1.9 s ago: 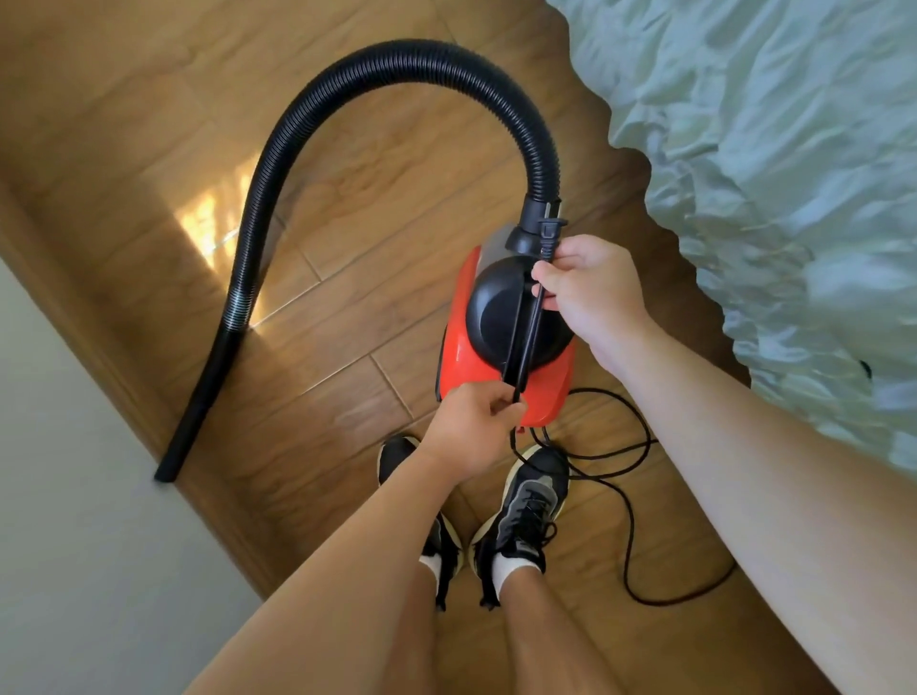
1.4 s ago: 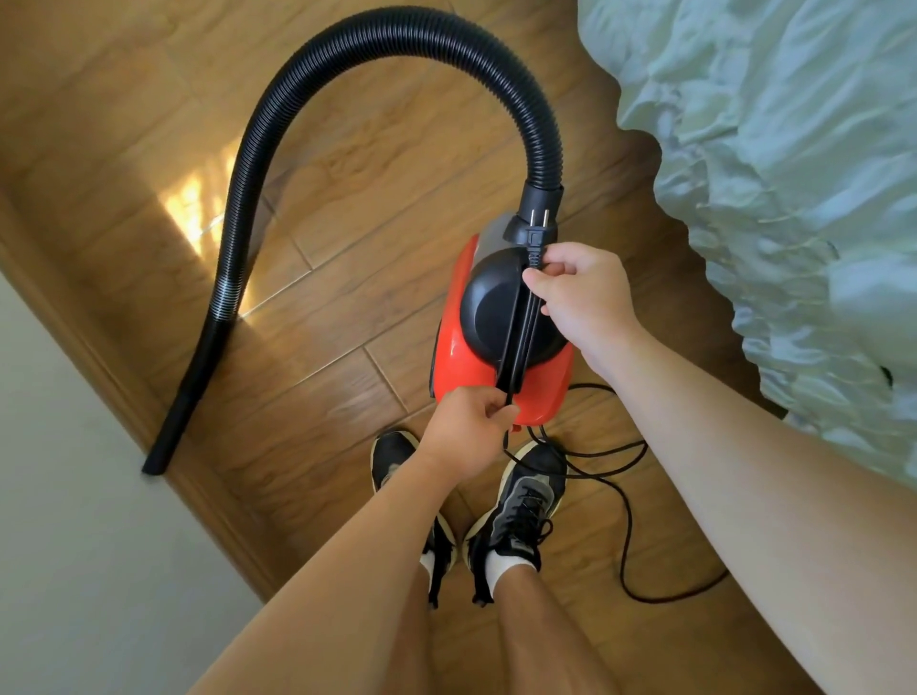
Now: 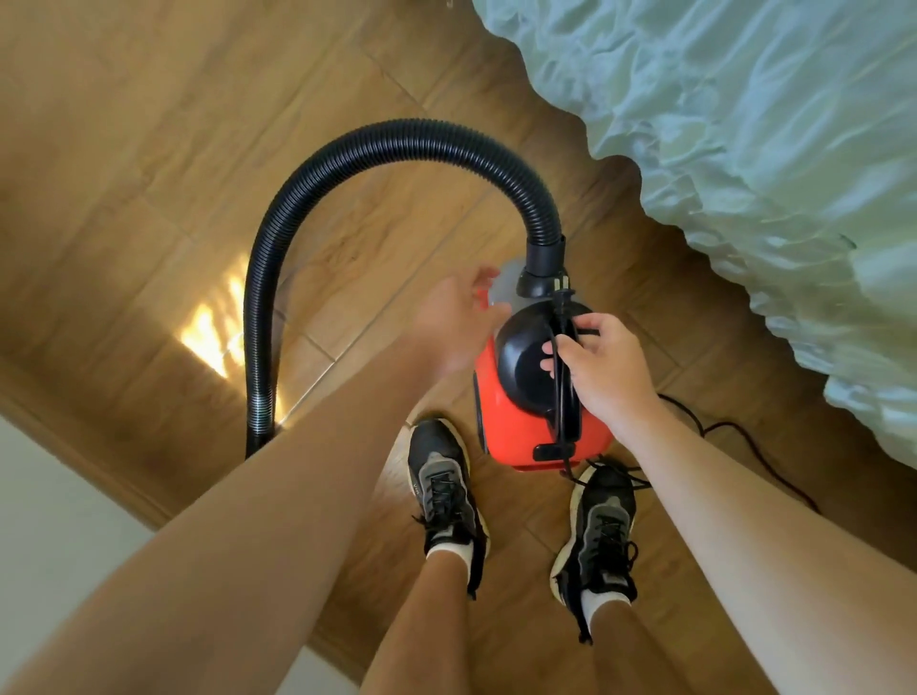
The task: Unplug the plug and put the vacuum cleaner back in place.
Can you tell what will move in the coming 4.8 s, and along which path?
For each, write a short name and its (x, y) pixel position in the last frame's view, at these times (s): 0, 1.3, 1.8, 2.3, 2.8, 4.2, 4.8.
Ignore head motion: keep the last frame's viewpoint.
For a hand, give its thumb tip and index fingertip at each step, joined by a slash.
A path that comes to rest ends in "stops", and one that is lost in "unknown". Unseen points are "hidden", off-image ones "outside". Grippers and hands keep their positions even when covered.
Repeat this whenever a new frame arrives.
red and black vacuum cleaner: (533, 373) (533, 373) (533, 373) (533, 373) (535, 375) (528, 392) (510, 397)
black ribbed vacuum hose: (284, 215) (297, 265) (379, 276) (432, 331) (471, 372) (436, 397) (363, 373)
black power plug with cord: (562, 301) (560, 301) (561, 299) (563, 301) (559, 303) (550, 327) (534, 289)
left hand: (503, 304)/(497, 270) (376, 242)/(368, 204) (420, 322)/(400, 238) (438, 407)/(424, 293) (506, 418)/(476, 366) (471, 446)/(454, 427) (408, 455)/(375, 444)
right hand: (561, 336)/(565, 322) (561, 335)/(561, 324) (558, 335)/(560, 323) (560, 336)/(564, 325) (559, 338)/(561, 327) (549, 368)/(536, 384) (536, 358)/(516, 389)

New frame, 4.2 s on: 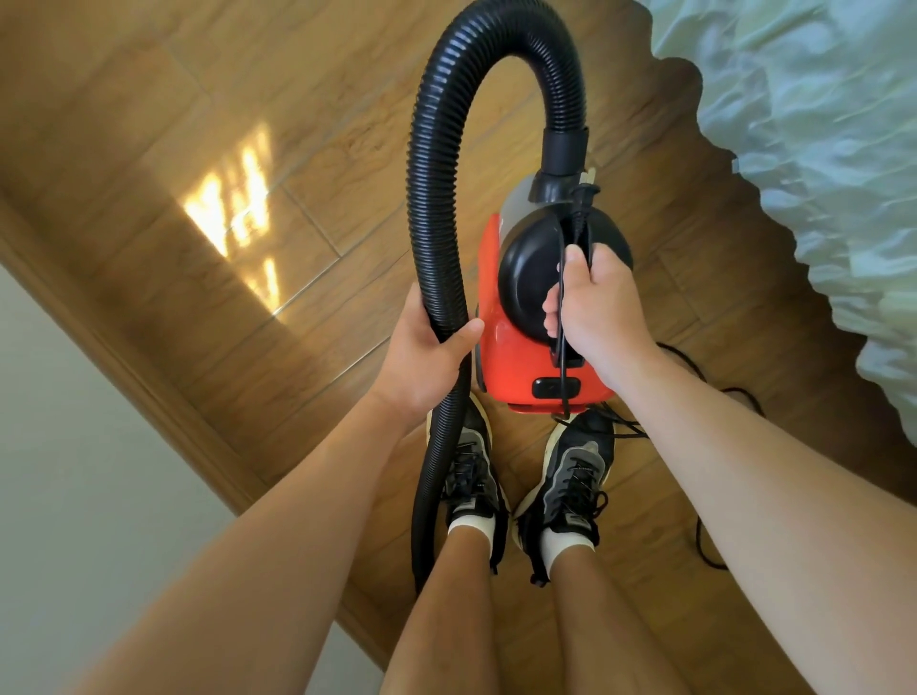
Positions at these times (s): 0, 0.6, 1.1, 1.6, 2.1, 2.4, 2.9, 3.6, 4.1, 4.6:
red and black vacuum cleaner: (542, 301) (531, 253) outside hidden hidden hidden hidden hidden hidden hidden
black ribbed vacuum hose: (443, 294) (350, 193) hidden hidden hidden hidden hidden hidden hidden hidden
black power plug with cord: (585, 195) (600, 15) hidden hidden hidden hidden hidden hidden hidden hidden
left hand: (475, 324)/(460, 300) (412, 238)/(377, 217) unknown
right hand: (575, 244)/(557, 265) (584, 117)/(551, 171) unknown

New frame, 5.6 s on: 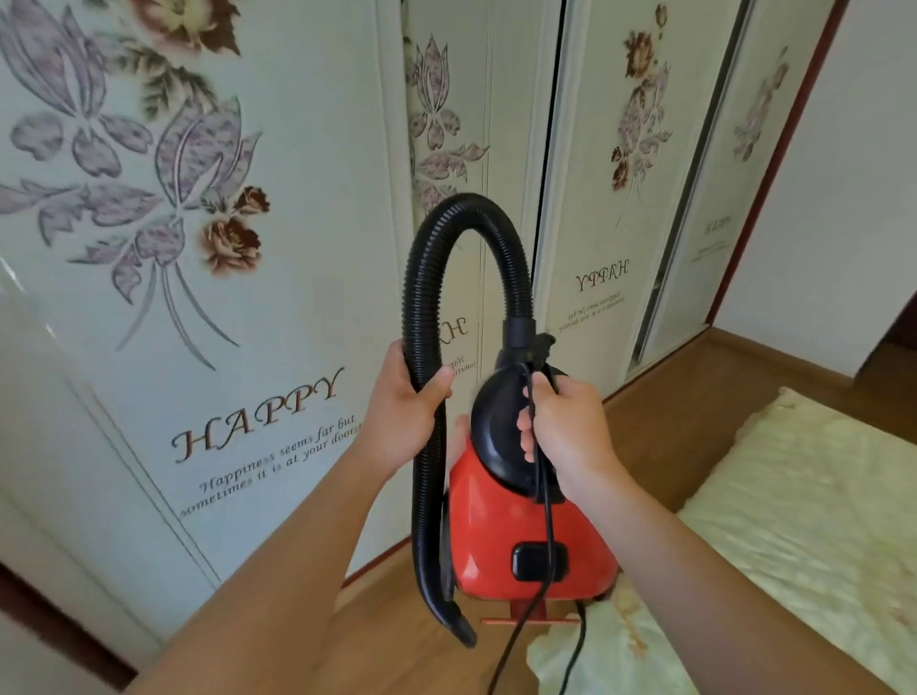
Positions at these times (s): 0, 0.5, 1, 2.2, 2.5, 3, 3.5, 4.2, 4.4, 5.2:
red and black vacuum cleaner: (519, 484) (551, 355) (544, 315) (657, 273) (684, 262) (712, 243) (759, 239) (804, 222) (801, 220) (836, 209)
black ribbed vacuum hose: (423, 353) (484, 271) (498, 247) (640, 215) (668, 207) (707, 196) (751, 193) (788, 184) (785, 184) (823, 178)
black power plug with cord: (540, 348) (571, 262) (565, 242) (692, 225) (716, 218) (746, 207) (788, 205) (827, 191) (823, 191) (855, 184)
left hand: (445, 367)/(436, 359) (500, 278)/(494, 271) (507, 255)/(504, 253) (649, 222)/(646, 217) (676, 212)/(675, 208) (714, 200)/(712, 200) (759, 198)/(756, 196) (795, 187)/(793, 185) (793, 187)/(791, 185) (830, 179)/(827, 177)
right hand: (540, 375)/(520, 395) (568, 279)/(553, 297) (564, 255)/(550, 268) (686, 237)/(672, 245) (710, 229)/(697, 236) (739, 218)/(727, 224) (781, 215)/(770, 220) (821, 199)/(812, 205) (818, 200)/(809, 204) (851, 191)/(844, 195)

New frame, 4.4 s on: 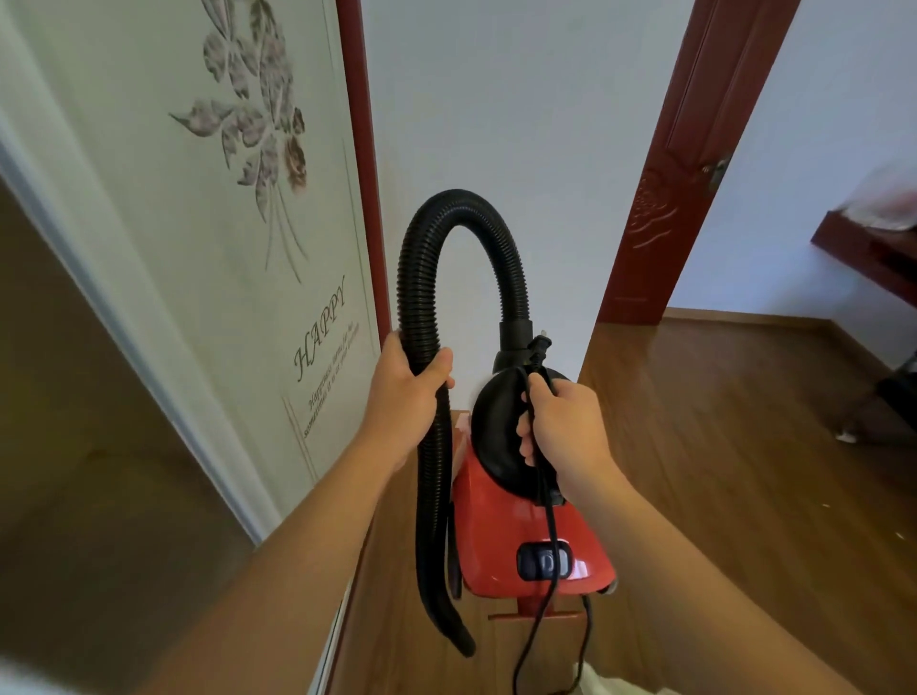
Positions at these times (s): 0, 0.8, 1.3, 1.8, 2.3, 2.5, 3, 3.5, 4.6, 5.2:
red and black vacuum cleaner: (524, 481) (532, 307) (534, 259) (498, 257) (472, 252) (469, 253) (467, 273) (449, 322) (422, 406) (417, 433)
black ribbed vacuum hose: (420, 341) (474, 225) (472, 195) (438, 218) (414, 228) (416, 234) (436, 279) (428, 345) (427, 448) (423, 474)
black power plug with cord: (537, 350) (537, 229) (525, 195) (474, 209) (435, 215) (427, 222) (422, 263) (407, 327) (406, 428) (401, 454)
left hand: (447, 348)/(439, 342) (489, 228)/(482, 223) (485, 197)/(478, 195) (451, 213)/(443, 217) (422, 225)/(419, 227) (422, 231)/(421, 233) (435, 273)/(438, 276) (427, 336)/(427, 340) (422, 440)/(423, 444) (418, 466)/(421, 469)
right hand: (535, 383)/(519, 406) (537, 251)/(529, 264) (528, 212)/(526, 226) (481, 221)/(482, 234) (445, 224)/(451, 236) (439, 229)/(447, 241) (435, 264)/(446, 270) (419, 324)/(432, 323) (412, 421)/(419, 415) (408, 447)/(413, 442)

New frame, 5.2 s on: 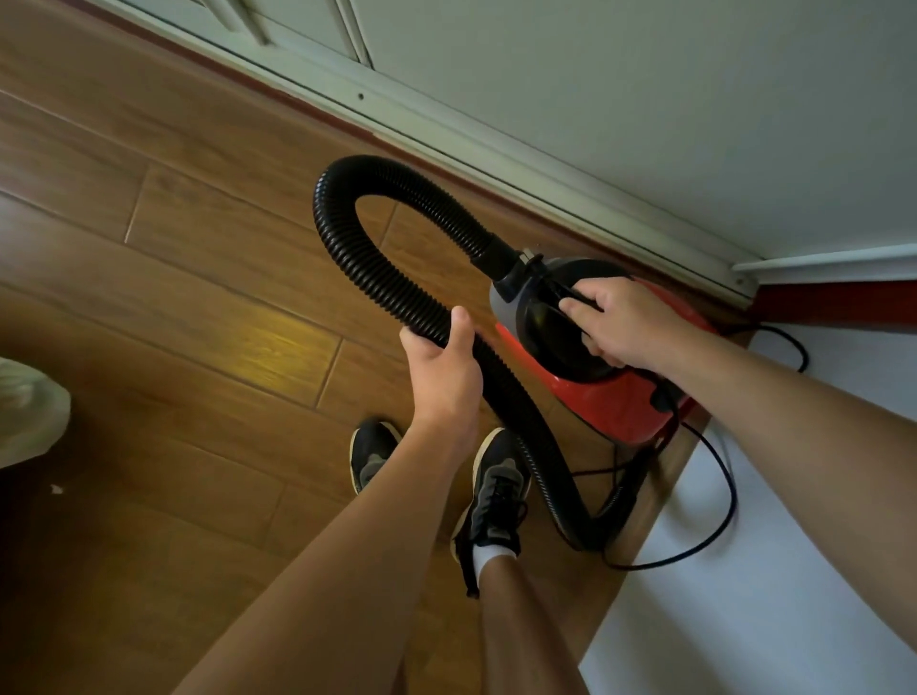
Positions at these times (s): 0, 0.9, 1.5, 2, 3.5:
black ribbed vacuum hose: (430, 318) (457, 312) (476, 326) (481, 328) (411, 363)
black power plug with cord: (539, 269) (567, 279) (581, 288) (580, 285) (573, 306)
left hand: (461, 310)/(454, 316) (492, 310)/(475, 309) (512, 328)/(496, 319) (515, 332)/(501, 324) (430, 381)/(386, 282)
right hand: (560, 298)/(568, 320) (587, 301)/(586, 323) (602, 305)/(597, 329) (608, 307)/(598, 316) (574, 374)/(596, 323)

